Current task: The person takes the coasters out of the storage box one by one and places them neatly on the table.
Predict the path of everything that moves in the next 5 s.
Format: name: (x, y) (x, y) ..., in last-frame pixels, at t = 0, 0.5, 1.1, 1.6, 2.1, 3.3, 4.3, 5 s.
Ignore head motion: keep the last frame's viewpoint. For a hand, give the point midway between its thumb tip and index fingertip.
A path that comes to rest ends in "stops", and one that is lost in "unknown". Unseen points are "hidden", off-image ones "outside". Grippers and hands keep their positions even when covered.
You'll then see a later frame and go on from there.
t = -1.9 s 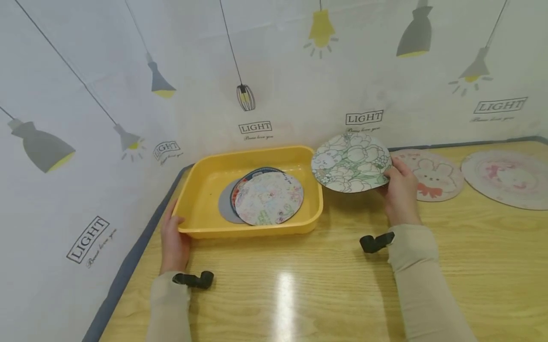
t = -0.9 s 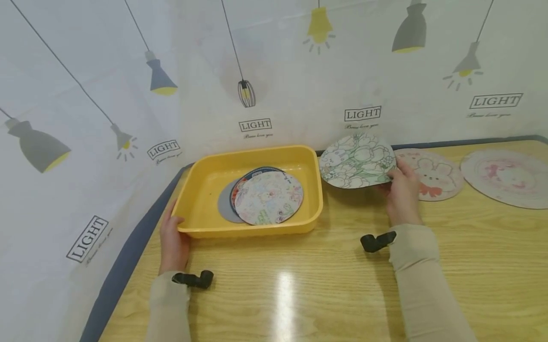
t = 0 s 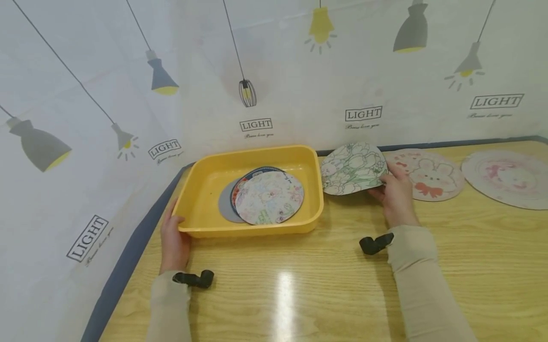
green tulip-pattern round coaster: (354, 169) (353, 174) (352, 180) stops
right hand: (377, 168) (373, 171) (374, 171) (379, 174) (379, 176) (373, 188) (378, 180) (378, 176)

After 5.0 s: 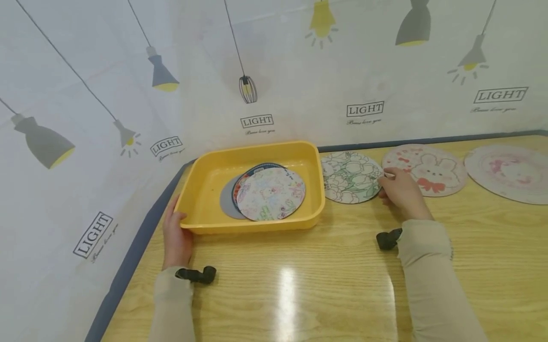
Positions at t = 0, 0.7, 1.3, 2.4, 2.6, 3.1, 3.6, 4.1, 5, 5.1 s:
right hand: (379, 172) (383, 171) (379, 158) (350, 151) (343, 151) (334, 154) (314, 163) (291, 178) (280, 194) (280, 197)

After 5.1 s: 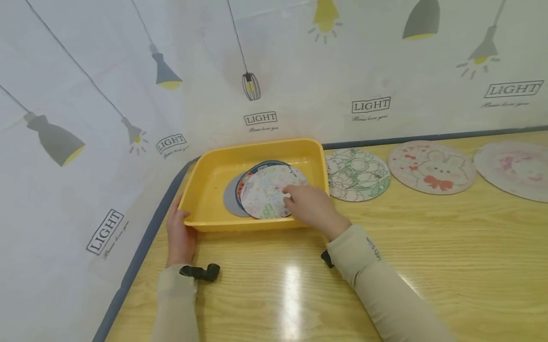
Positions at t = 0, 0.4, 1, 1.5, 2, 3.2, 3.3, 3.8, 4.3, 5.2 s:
right hand: (283, 195) (286, 201) (288, 203) (283, 194) (291, 191) (287, 177) (286, 179) (278, 188) (279, 189) (288, 185)

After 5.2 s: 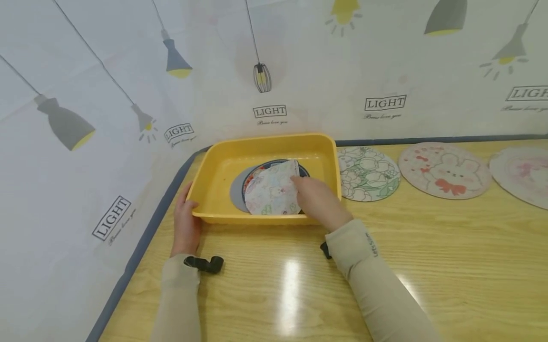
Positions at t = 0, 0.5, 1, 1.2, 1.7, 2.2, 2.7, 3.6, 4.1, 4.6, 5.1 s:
white pastel-doodle round coaster: (275, 190) (273, 189) (275, 186) (276, 183) (277, 177) (276, 176) (275, 175) (280, 167) (297, 164) (316, 160) (332, 161)
right hand: (295, 182) (294, 178) (294, 173) (296, 169) (298, 164) (299, 163) (300, 163) (310, 160) (326, 156) (345, 153) (360, 153)

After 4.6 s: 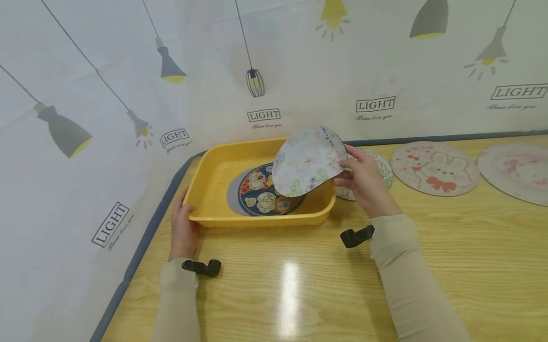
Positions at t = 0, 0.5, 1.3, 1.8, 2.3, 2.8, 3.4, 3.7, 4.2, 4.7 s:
white pastel-doodle round coaster: (310, 161) (325, 161) (347, 164) (345, 165) (343, 166) (347, 164) (346, 165) (344, 168) (347, 163) (355, 160)
right hand: (338, 153) (352, 153) (368, 155) (365, 155) (373, 162) (377, 161) (377, 162) (374, 164) (376, 162) (384, 162)

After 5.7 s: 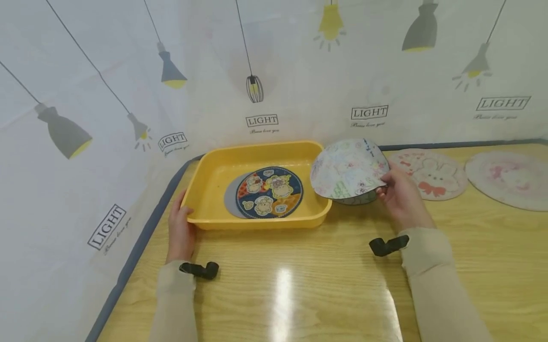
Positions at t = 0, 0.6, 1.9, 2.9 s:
white pastel-doodle round coaster: (350, 168) (347, 175) (351, 177) (364, 190)
right hand: (378, 168) (379, 173) (376, 174) (393, 191)

